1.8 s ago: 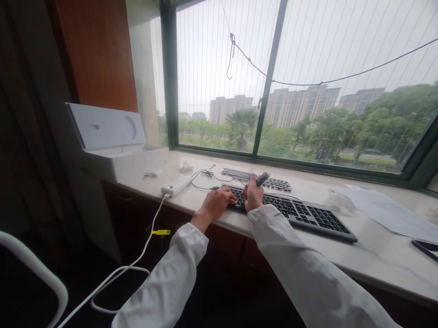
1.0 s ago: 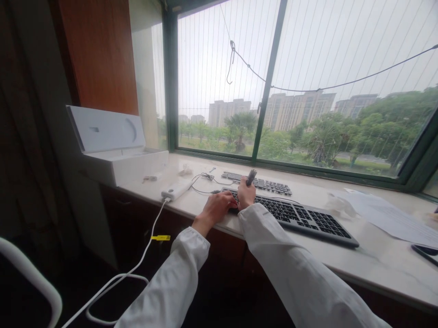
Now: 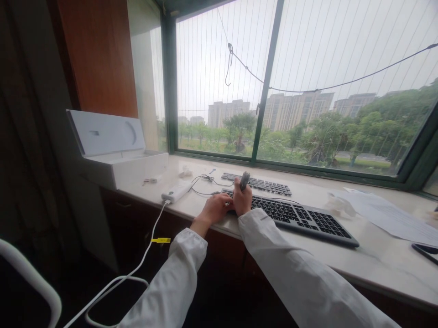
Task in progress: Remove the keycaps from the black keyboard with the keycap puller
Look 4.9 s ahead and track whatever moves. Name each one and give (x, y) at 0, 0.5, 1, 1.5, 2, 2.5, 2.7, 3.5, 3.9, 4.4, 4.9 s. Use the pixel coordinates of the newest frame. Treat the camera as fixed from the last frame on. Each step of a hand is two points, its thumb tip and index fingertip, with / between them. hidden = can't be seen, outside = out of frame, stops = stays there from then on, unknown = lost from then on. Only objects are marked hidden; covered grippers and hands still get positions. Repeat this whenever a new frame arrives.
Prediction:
dark grey keycap puller: (244, 183) (236, 188) (245, 189) (260, 190) stops
small grey keycap: hidden hidden (228, 205) hidden hidden hidden hidden (229, 180) stops
left hand: (233, 207)/(235, 206) (228, 205)/(231, 207) (234, 206)/(233, 203) (227, 194)/(227, 201) (227, 181)/(228, 180) (231, 178)/(230, 178) (230, 179)/(230, 180) (231, 181)/(231, 181) (231, 180)/(231, 181) (231, 181)/(231, 181) (226, 176)/(229, 177)
right hand: (236, 180)/(235, 192) (229, 184)/(231, 195) (237, 182)/(239, 193) (261, 189)/(257, 185) (264, 190)/(265, 194) stops

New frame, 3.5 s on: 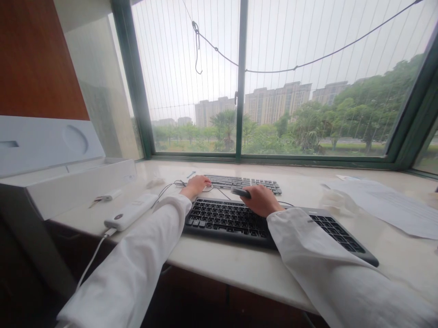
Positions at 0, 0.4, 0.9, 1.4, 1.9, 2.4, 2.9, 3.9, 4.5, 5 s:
dark grey keycap puller: (242, 193) (243, 194) (244, 194) (243, 193) (244, 194) (244, 194) (244, 194) (245, 191) (246, 190) (254, 182)
left hand: (210, 184)/(211, 184) (210, 184)/(211, 184) (210, 184)/(211, 184) (204, 180)/(209, 181) (196, 181)/(204, 180) (198, 181)/(204, 179) (196, 181)/(204, 178) (210, 178)/(212, 182) (205, 228)/(207, 221) (202, 225)/(205, 223)
right hand: (244, 195)/(246, 201) (245, 195)/(246, 201) (245, 195)/(246, 202) (245, 195)/(247, 201) (246, 195)/(247, 201) (245, 196)/(247, 201) (245, 196)/(247, 201) (247, 194)/(247, 198) (245, 192)/(247, 196) (248, 182)/(250, 190)

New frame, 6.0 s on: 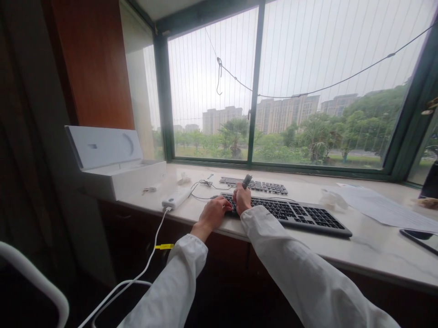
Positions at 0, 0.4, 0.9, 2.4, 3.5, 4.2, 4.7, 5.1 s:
dark grey keycap puller: (246, 183) (242, 183) (240, 183) (231, 193) (246, 196) (246, 196) (251, 186) (252, 185)
small grey keycap: hidden hidden hidden (219, 199) (215, 197) (221, 191) (237, 180) (239, 184)
left hand: (231, 207)/(232, 209) (231, 207)/(232, 209) (230, 208)/(233, 208) (222, 200)/(220, 202) (222, 198)/(220, 196) (228, 190)/(227, 191) (242, 182)/(243, 182) (244, 187)/(243, 187)
right hand: (237, 180)/(238, 189) (234, 181)/(235, 189) (232, 181)/(233, 189) (233, 194)/(230, 193) (252, 196)/(253, 197) (251, 196)/(252, 197) (257, 187)/(257, 189) (256, 186)/(257, 187)

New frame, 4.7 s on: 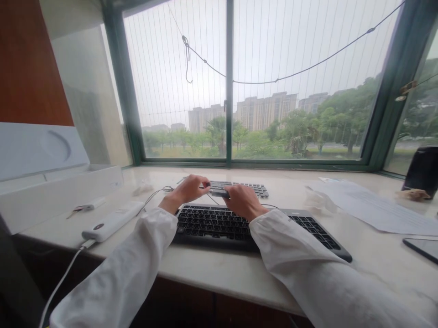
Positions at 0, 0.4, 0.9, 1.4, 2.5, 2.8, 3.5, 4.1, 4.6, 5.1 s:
small grey keycap: (205, 186) (207, 190) (209, 193) (209, 192) (207, 188) (200, 185) (193, 185) (196, 186) (197, 188) hidden
left hand: (211, 187)/(212, 187) (213, 194)/(212, 195) (217, 198)/(212, 198) (218, 197)/(218, 192) (210, 190)/(211, 187) (204, 186)/(205, 185) (195, 185)/(194, 184) (196, 188)/(197, 187) (196, 190)/(198, 189) (195, 184)/(197, 184)

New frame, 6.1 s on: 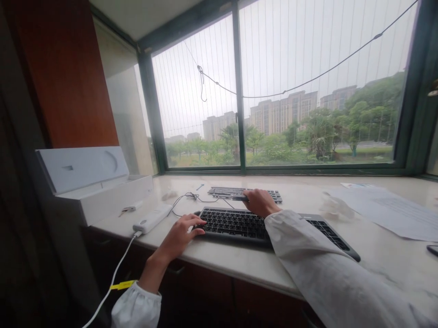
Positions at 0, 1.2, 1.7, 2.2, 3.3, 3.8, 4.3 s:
dark grey keycap puller: (242, 199) (220, 195) (213, 197) (205, 199) (194, 208) (195, 210) (193, 213)
left hand: (203, 230)/(207, 225) (200, 227)/(203, 227) (200, 227)/(203, 228) (199, 228)/(202, 228) (192, 218)/(194, 217) (187, 213)/(184, 208) (183, 213)/(186, 209)
right hand: (246, 198)/(248, 200) (210, 191)/(213, 202) unknown

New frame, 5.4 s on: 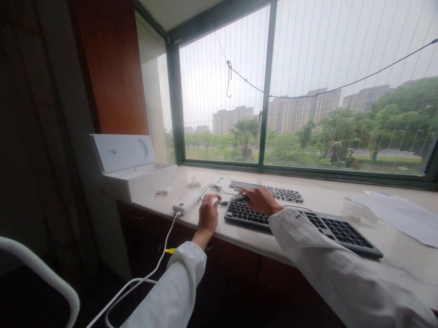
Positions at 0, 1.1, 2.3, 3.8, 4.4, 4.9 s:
dark grey keycap puller: (241, 197) (264, 195) (264, 197) (265, 191) (267, 193) (271, 194)
small grey keycap: (218, 200) (232, 183) (233, 186) hidden hidden hidden
left hand: (218, 200)/(220, 198) (232, 184)/(232, 184) (233, 188)/(234, 188) (234, 214)/(231, 209) (232, 215)/(231, 213) (231, 214)/(230, 213)
right hand: (247, 198)/(241, 195) (270, 196)/(270, 199) (272, 199)/(272, 201) (272, 192)/(271, 194) (268, 193)/(269, 195) (267, 192)/(268, 191)

